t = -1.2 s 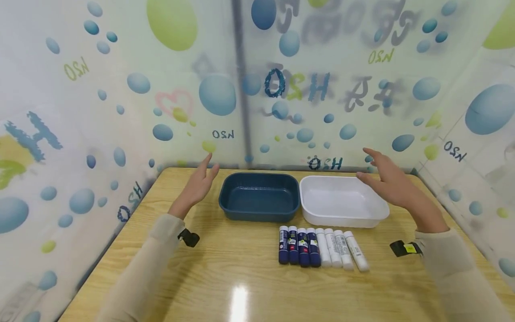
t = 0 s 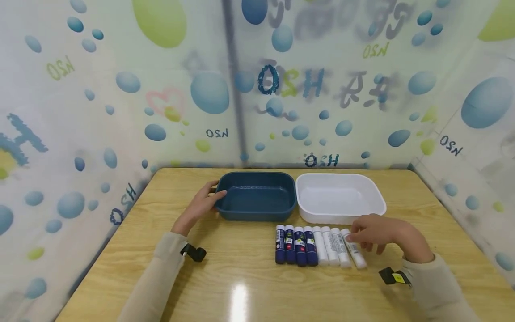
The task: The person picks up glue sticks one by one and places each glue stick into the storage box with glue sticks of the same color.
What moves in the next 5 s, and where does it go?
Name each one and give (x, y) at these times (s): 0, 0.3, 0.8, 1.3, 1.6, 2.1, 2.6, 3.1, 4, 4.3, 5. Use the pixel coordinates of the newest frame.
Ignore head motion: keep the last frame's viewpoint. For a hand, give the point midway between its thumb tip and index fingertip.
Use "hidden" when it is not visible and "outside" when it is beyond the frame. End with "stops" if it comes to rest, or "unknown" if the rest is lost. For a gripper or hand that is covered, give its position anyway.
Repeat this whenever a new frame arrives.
white glue stick: (354, 249) (354, 249) (354, 249) (356, 249) (360, 248) (363, 246) (363, 242) (360, 230) (366, 207) (370, 202) (370, 194)
right hand: (346, 241) (346, 243) (347, 244) (349, 247) (353, 248) (353, 244) (355, 241) (348, 229) (357, 204) (362, 200) (363, 191)

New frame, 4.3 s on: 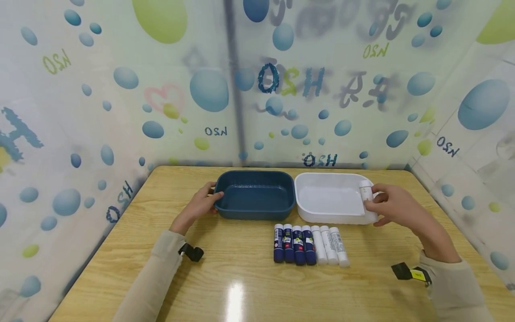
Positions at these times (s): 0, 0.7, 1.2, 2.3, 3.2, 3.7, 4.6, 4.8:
white glue stick: (369, 201) (369, 193) (368, 180) (361, 177) (360, 190) (359, 195) (359, 196) (360, 199)
right hand: (361, 200) (361, 191) (361, 180) (350, 172) (348, 185) (347, 189) (348, 191) (348, 194)

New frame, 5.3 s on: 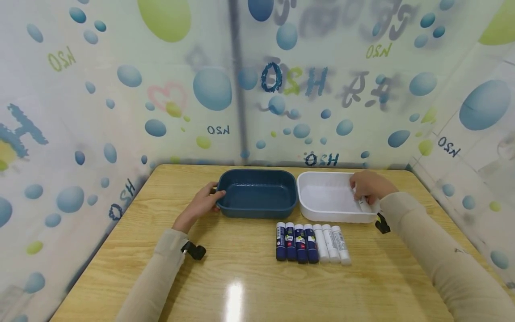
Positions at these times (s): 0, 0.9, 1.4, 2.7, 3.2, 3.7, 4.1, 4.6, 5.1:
right hand: (349, 195) (352, 186) (348, 186) (337, 240) (337, 240) (340, 241) stops

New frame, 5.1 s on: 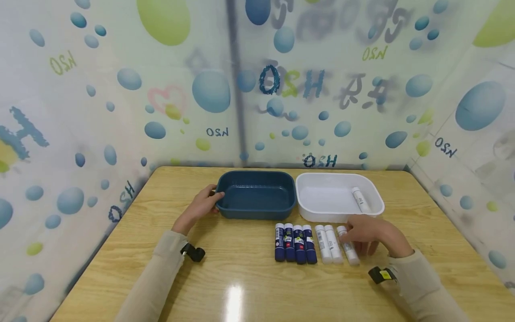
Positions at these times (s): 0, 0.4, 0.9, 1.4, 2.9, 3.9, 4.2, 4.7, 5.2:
white glue stick: (348, 245) (351, 245) (357, 244) (357, 242) (352, 231) (355, 223) (356, 220) (357, 210) (356, 202)
right hand: (342, 240) (344, 240) (348, 239) (347, 238) (340, 227) (344, 218) (345, 214) (349, 204) (350, 196)

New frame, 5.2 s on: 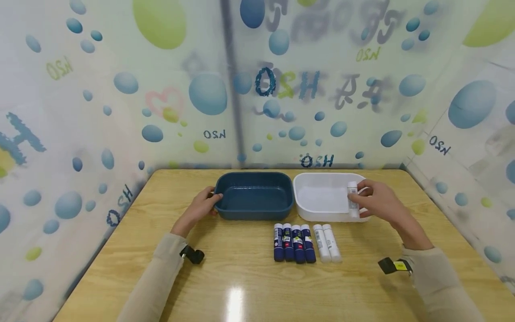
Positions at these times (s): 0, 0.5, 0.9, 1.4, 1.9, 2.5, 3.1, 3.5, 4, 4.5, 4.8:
white glue stick: (353, 200) (352, 187) (349, 174) (349, 171) (345, 179) (344, 192) (345, 197) (346, 199) (346, 201) (342, 200) (342, 200)
right hand: (347, 195) (346, 182) (345, 169) (344, 166) (338, 171) (339, 186) (339, 191) (342, 193) (341, 196) (337, 189) (333, 182)

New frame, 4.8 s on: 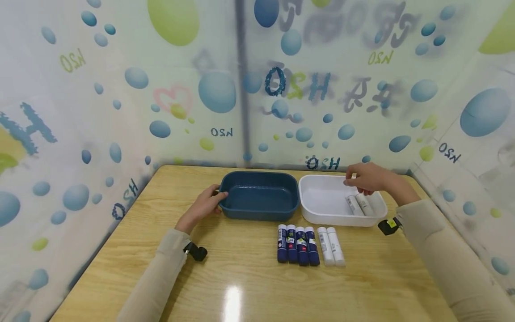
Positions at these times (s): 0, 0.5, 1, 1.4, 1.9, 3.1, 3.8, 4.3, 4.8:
white glue stick: (336, 246) (336, 246) (336, 246) (336, 246) (336, 246) (336, 246) (340, 249) (342, 250) (345, 251)
right hand: (340, 185) (337, 196) (331, 212) (328, 220) (327, 224) (322, 240) (326, 242) (328, 245) (331, 247)

